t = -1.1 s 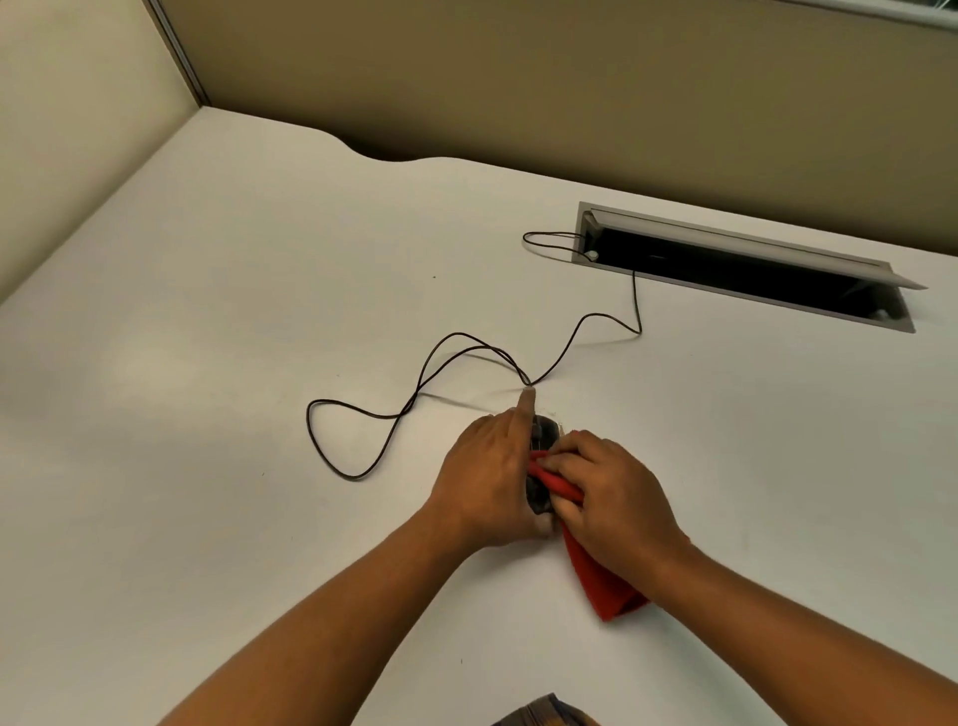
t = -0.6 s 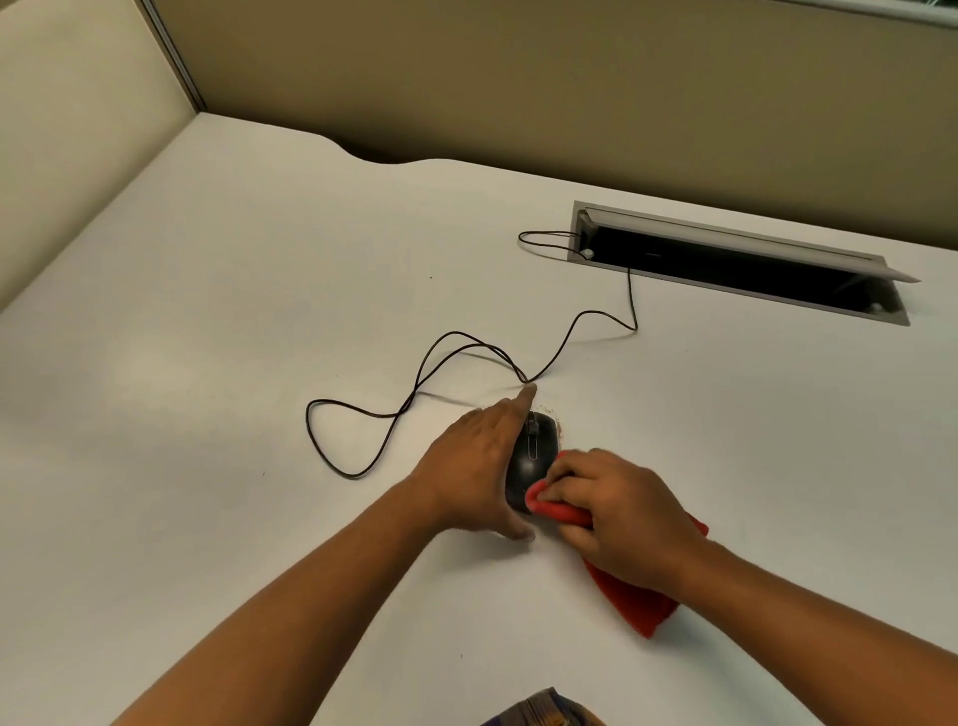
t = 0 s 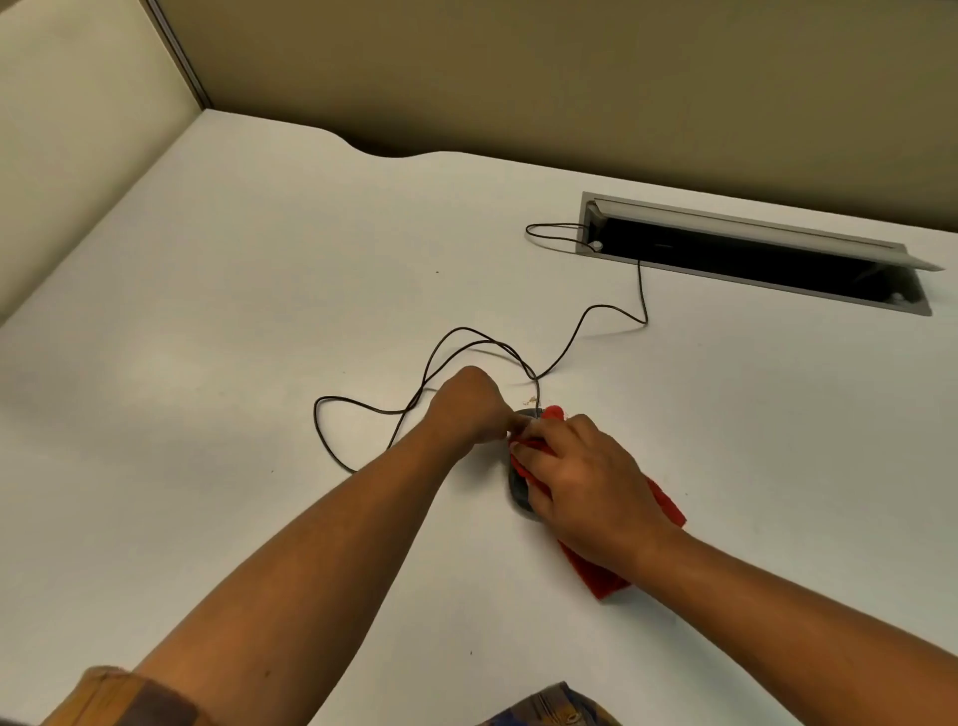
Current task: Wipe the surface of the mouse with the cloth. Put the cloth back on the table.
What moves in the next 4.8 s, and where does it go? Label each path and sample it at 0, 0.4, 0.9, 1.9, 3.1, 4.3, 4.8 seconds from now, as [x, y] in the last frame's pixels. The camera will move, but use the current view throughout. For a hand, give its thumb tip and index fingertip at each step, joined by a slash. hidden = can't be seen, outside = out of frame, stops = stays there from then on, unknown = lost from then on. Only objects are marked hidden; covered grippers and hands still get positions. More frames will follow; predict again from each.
red cloth: [591, 554] [602, 580] [601, 518] [606, 582] [581, 570] [673, 474] [668, 474]
left hand: [531, 427]/[493, 418] [544, 424]/[494, 424] [541, 424]/[487, 418] [603, 531]/[573, 520] [449, 477]/[424, 438] [443, 470]/[406, 423] [443, 470]/[411, 415]
right hand: [526, 471]/[518, 446] [544, 507]/[530, 487] [555, 425]/[540, 411] [601, 491]/[605, 451] [582, 583]/[660, 478] [638, 465]/[669, 413] [637, 462]/[675, 414]

